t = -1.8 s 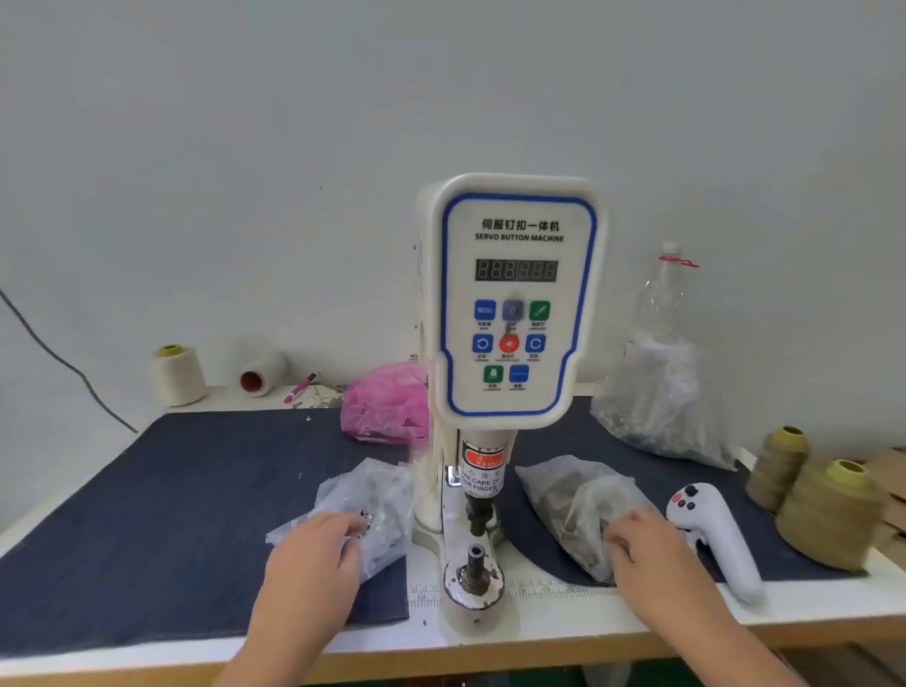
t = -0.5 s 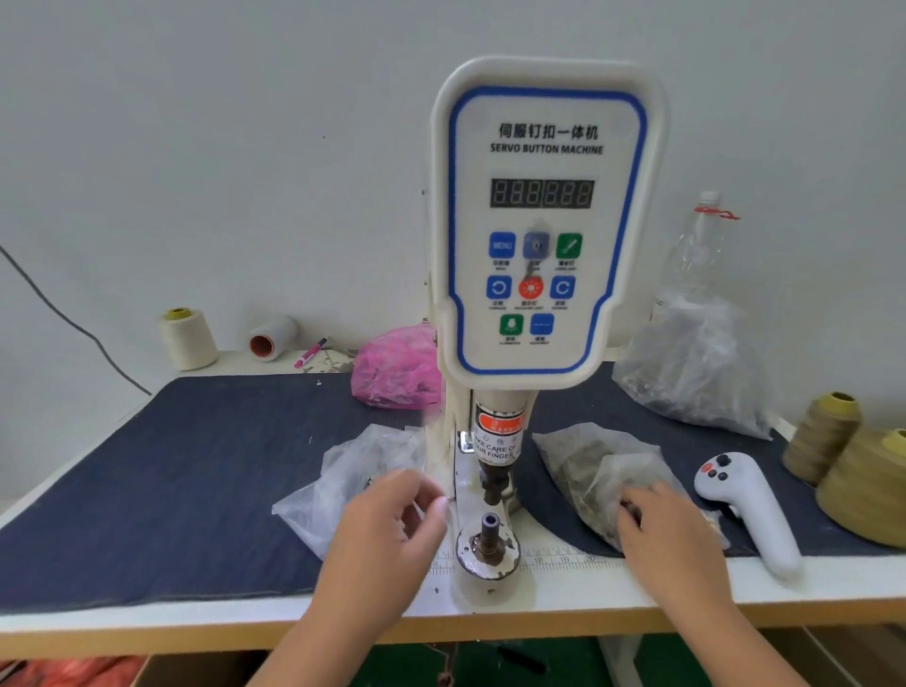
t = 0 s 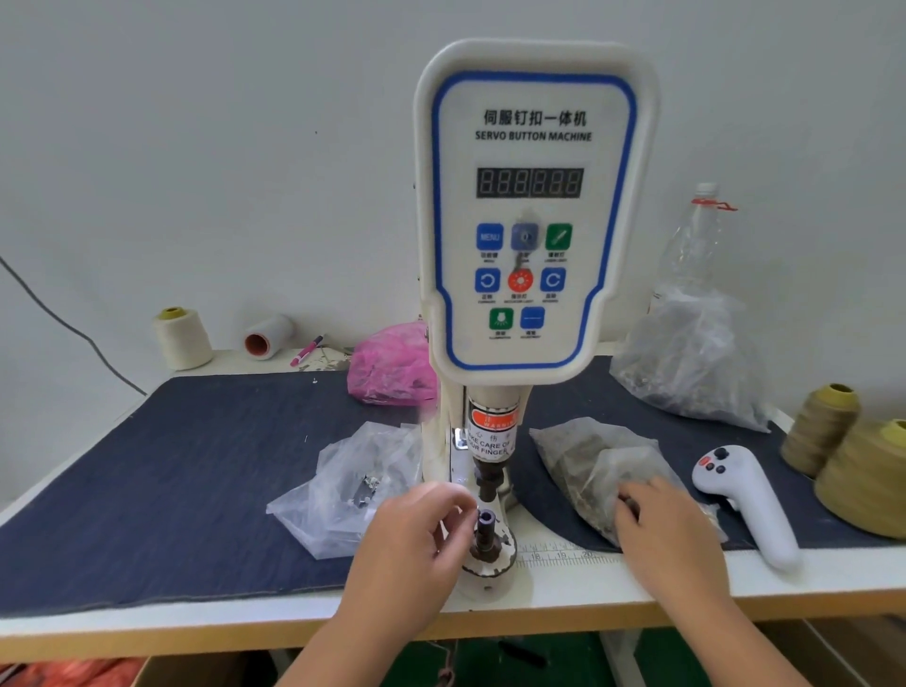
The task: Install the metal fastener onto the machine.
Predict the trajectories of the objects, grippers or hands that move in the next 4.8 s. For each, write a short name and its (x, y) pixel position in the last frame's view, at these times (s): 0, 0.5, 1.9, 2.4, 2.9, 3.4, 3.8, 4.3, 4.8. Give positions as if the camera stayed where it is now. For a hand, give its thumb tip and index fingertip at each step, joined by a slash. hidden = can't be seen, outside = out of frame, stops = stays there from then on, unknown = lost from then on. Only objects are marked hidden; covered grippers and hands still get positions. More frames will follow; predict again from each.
left hand: (476, 513)/(482, 520) (476, 520)/(489, 518) (385, 508)/(392, 519) stops
right hand: (623, 493)/(614, 505) (622, 492)/(614, 503) (625, 500)/(617, 510) (622, 501)/(625, 512) (626, 499)/(624, 508) (624, 513)/(620, 521) (616, 514)/(617, 526) (623, 481)/(621, 508) (536, 494)/(547, 492)

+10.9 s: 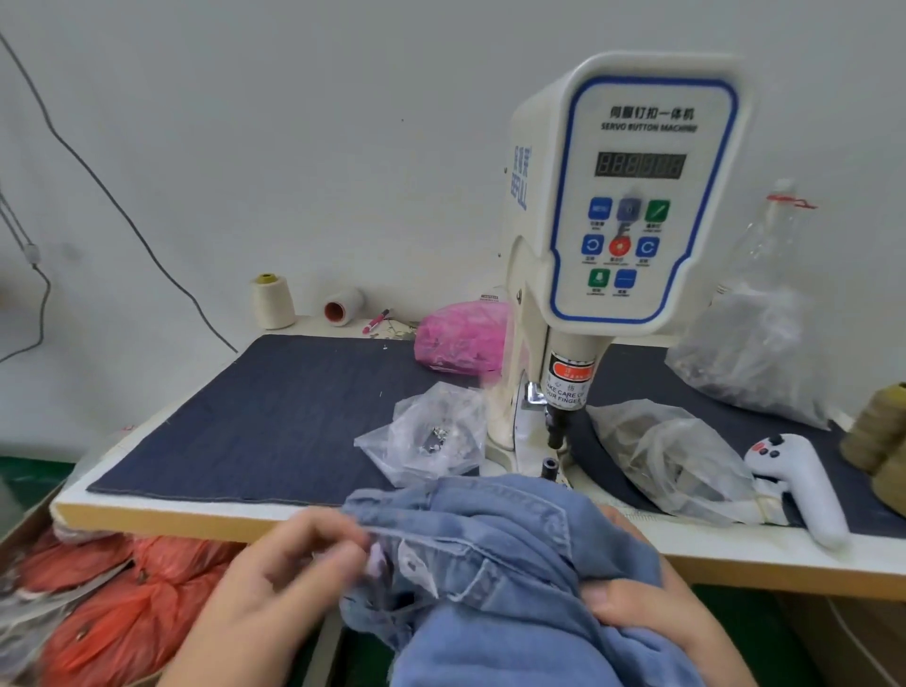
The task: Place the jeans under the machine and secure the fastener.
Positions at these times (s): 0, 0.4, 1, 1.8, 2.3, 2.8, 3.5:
blue denim jeans: hidden hidden (478, 518) (656, 559) (681, 573) (575, 573) (634, 567)

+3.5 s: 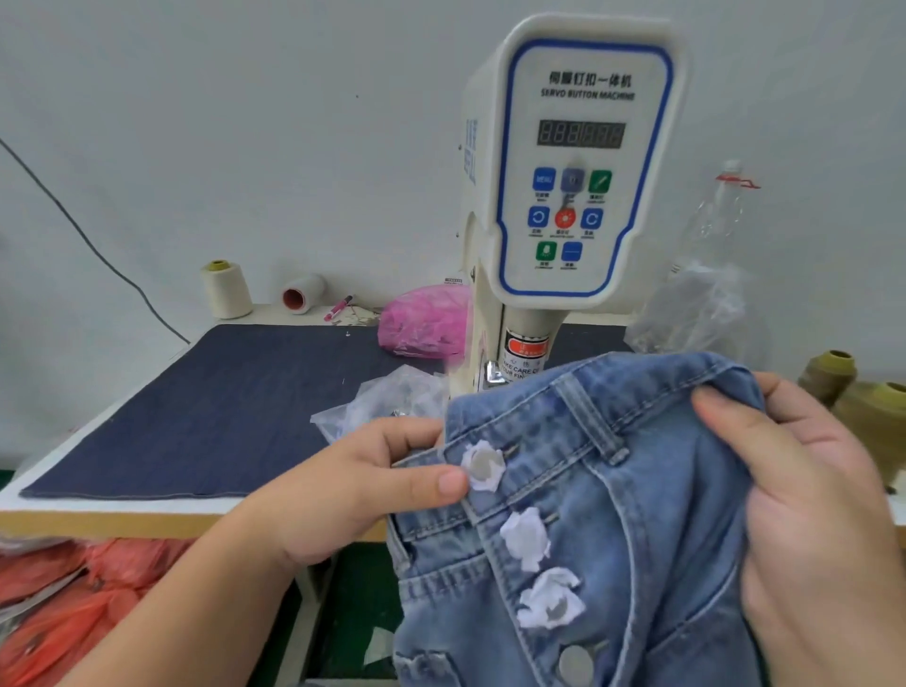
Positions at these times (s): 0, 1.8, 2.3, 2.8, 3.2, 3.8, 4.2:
blue denim jeans: (580, 531) hidden hidden hidden (615, 543) (628, 524) (592, 552)

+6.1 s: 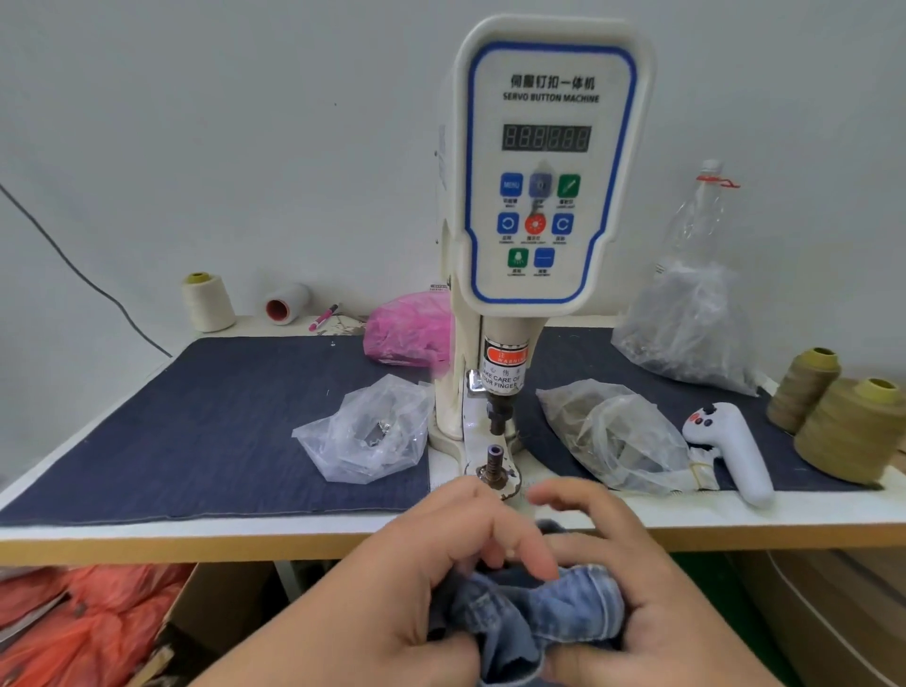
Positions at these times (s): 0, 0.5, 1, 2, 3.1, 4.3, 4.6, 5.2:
blue denim jeans: (527, 616) (550, 602) (565, 622) (508, 539) (502, 520) (500, 519) (499, 523) (498, 533)
left hand: (520, 623)/(563, 583) (539, 641)/(526, 626) (551, 651)/(544, 644) (470, 450)/(490, 445) (483, 420)/(486, 425) (467, 418)/(472, 396) (471, 410)/(457, 401) (474, 436)/(460, 420)
right hand: outside/(433, 602) (538, 635)/(565, 577) (550, 598)/(524, 545) (536, 510)/(525, 474) (521, 452)/(505, 431) (535, 470)/(507, 438) (537, 450)/(530, 440) (536, 450)/(533, 438)

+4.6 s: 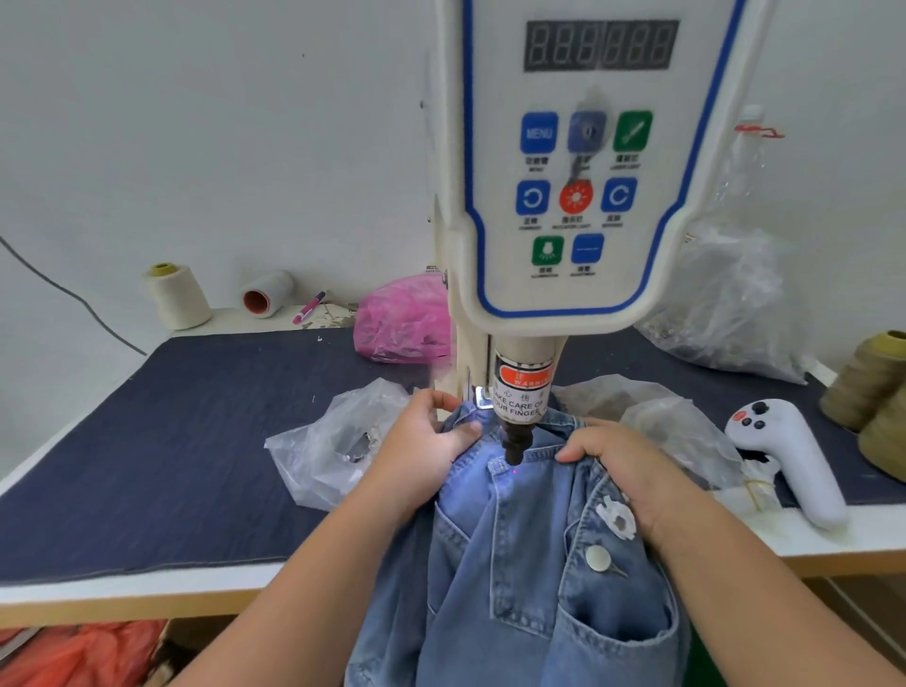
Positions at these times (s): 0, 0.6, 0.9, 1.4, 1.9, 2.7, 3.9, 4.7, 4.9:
left hand: (478, 422)/(462, 411) (483, 454)/(466, 433) (481, 454)/(465, 433) (480, 453)/(466, 433) (478, 455)/(466, 436) (479, 452)/(466, 438) (477, 447)/(466, 440) stops

